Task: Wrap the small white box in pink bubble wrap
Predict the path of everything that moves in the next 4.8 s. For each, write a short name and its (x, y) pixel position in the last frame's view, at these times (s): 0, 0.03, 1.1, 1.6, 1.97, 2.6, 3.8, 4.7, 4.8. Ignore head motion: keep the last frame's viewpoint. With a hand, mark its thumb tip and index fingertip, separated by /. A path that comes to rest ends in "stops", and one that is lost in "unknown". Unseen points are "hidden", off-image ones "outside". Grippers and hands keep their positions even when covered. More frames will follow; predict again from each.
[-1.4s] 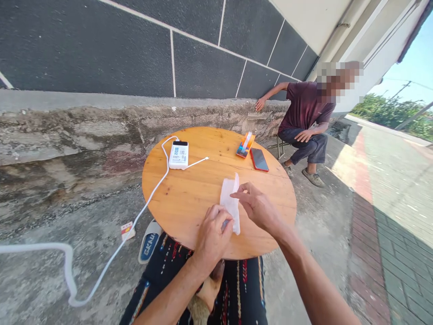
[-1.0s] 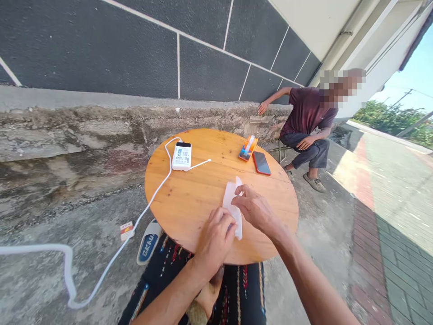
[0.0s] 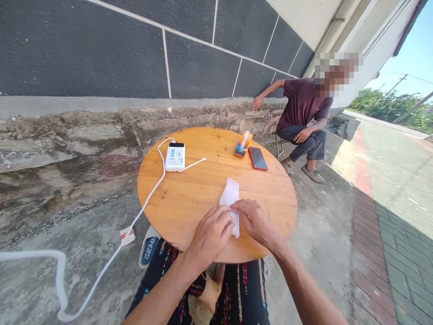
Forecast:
pink bubble wrap sheet: (230, 200) (230, 200) (229, 207) (229, 208) (228, 209) (226, 214) (226, 213) (225, 211) (225, 210)
small white box with red logo: hidden hidden (228, 232) (227, 229) (227, 228) (225, 231) (227, 230) (226, 224) (227, 221)
left hand: (230, 223)/(233, 226) (230, 223)/(233, 226) (230, 228)/(234, 232) (230, 227)/(234, 229) (227, 230)/(229, 224) (219, 196)/(217, 201) (214, 197)/(214, 202) (218, 209)/(229, 208) (218, 208)/(229, 206)
right hand: (241, 211)/(230, 210) (241, 212)/(230, 210) (236, 241)/(229, 219) (235, 240)/(229, 224) (235, 239)/(228, 230) (234, 239)/(229, 234) (233, 239)/(231, 234) (232, 226)/(229, 220) (231, 220)/(229, 215)

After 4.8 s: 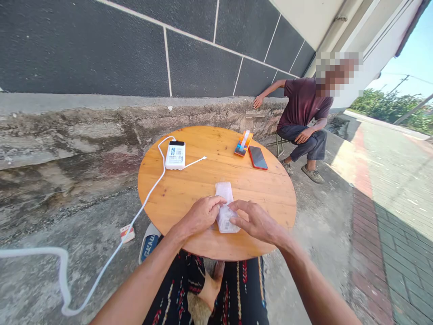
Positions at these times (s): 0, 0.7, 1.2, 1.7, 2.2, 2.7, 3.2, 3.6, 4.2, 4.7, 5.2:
small white box with red logo: (227, 219) (225, 209) (225, 210) (225, 212) (225, 202) (222, 217) stops
left hand: (218, 206)/(229, 205) (219, 216)/(226, 197) (215, 209)/(220, 193) (216, 201)/(224, 196) (219, 208)/(221, 192) (217, 222)/(222, 205) stops
right hand: (232, 218)/(229, 213) (228, 203)/(226, 205) (228, 219)/(225, 206) (228, 219)/(224, 205) (225, 200)/(227, 195) (225, 212)/(223, 211) (229, 192)/(224, 192) (228, 192)/(224, 195) (226, 189)/(221, 187) (223, 191)/(222, 187) (225, 194)/(223, 188)

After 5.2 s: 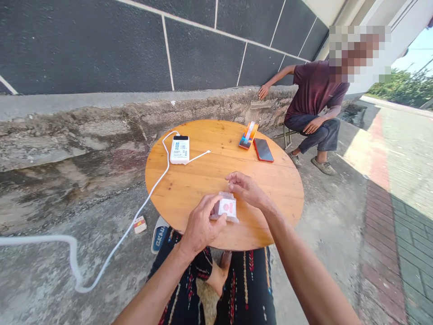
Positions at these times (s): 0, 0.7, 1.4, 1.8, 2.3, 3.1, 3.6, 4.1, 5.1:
pink bubble wrap sheet: (226, 207) (227, 208) (223, 206) (229, 208) (227, 208) (228, 208) (230, 195) stops
small white box with red logo: (227, 209) (227, 208) (224, 207) (229, 208) (228, 208) (228, 208) (231, 194) stops
left hand: (221, 215)/(225, 199) (222, 214)/(225, 198) (224, 213)/(226, 197) (223, 213)/(226, 197) (224, 213)/(226, 196) (216, 207)/(215, 193) (211, 205)/(211, 194) stops
right hand: (229, 187)/(227, 181) (233, 194)/(227, 189) (243, 221)/(224, 211) (248, 253)/(239, 239) (230, 219)/(231, 198) (228, 218)/(231, 192) (247, 213)/(255, 192) (219, 302)/(213, 296) (220, 316)/(217, 305)

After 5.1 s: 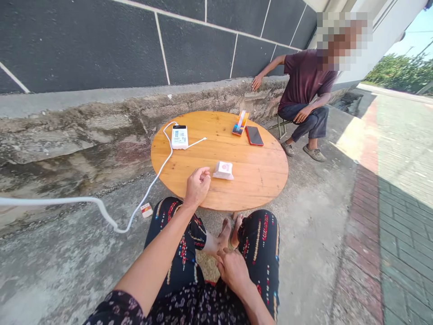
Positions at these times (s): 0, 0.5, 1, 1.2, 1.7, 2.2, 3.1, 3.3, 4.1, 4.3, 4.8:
left hand: (207, 177)/(209, 170) (207, 177)/(210, 171) (207, 178)/(210, 171) (207, 178)/(210, 171) (207, 177)/(210, 171) (210, 178)/(212, 169) (220, 169)/(224, 161) (219, 170)/(223, 160) (218, 174)/(221, 162) stops
right hand: (220, 263)/(217, 257) (221, 266)/(219, 263) (222, 268)/(220, 266) (221, 268)/(219, 266) (221, 267)/(216, 264) (238, 224)/(234, 218) (227, 175)/(228, 163) (228, 176)/(233, 160) (232, 177)/(232, 165) stops

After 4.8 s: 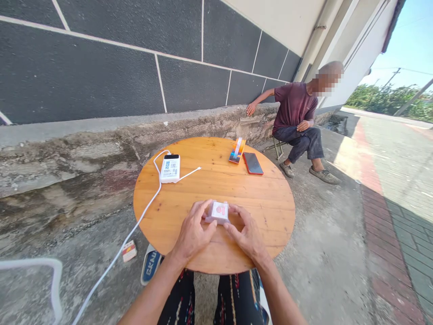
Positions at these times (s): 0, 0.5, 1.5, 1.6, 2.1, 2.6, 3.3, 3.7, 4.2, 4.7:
left hand: (212, 221)/(213, 201) (212, 220)/(217, 202) (202, 222)/(212, 207) (202, 222)/(212, 207) (202, 222)/(212, 208) (203, 221)/(214, 207) (212, 218)/(214, 210) (205, 227)/(209, 208) (199, 220)/(207, 207) (200, 211)/(205, 204)
right hand: (227, 224)/(230, 207) (227, 225)/(228, 207) (236, 217)/(230, 215) (236, 217)/(230, 215) (236, 217)/(230, 216) (229, 212)/(226, 208) (227, 190)/(225, 193) (231, 176)/(229, 180) (234, 164)/(232, 168) (233, 171)/(236, 176)

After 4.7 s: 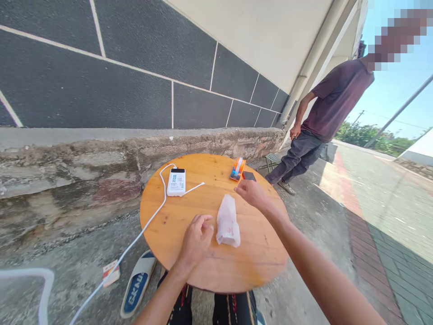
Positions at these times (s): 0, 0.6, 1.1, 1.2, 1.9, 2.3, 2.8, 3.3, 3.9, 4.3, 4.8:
pink bubble wrap sheet: (228, 221) (231, 220) (232, 217) (235, 212) (228, 228) stops
small white box with red logo: (228, 234) (228, 234) (228, 234) (228, 234) (228, 234) (228, 234) (228, 234) (246, 216) (266, 221) stops
left hand: (208, 225)/(213, 219) (219, 201)/(220, 205) (225, 207)/(221, 210) (215, 202)/(214, 207) (191, 278)/(205, 261) (227, 239)/(240, 227) (210, 238)/(218, 214) (209, 239)/(219, 215) (209, 238)/(217, 217) (208, 237)/(217, 219) (207, 234)/(216, 216)
right hand: (238, 188)/(240, 193) (244, 200)/(243, 204) (251, 200)/(252, 207) (253, 198)/(252, 205) (274, 290)/(264, 288) (270, 266)/(262, 259) (263, 255)/(256, 246) (247, 222)/(246, 205) (268, 239)/(264, 228) (255, 253)/(249, 246) (280, 220)/(276, 214)

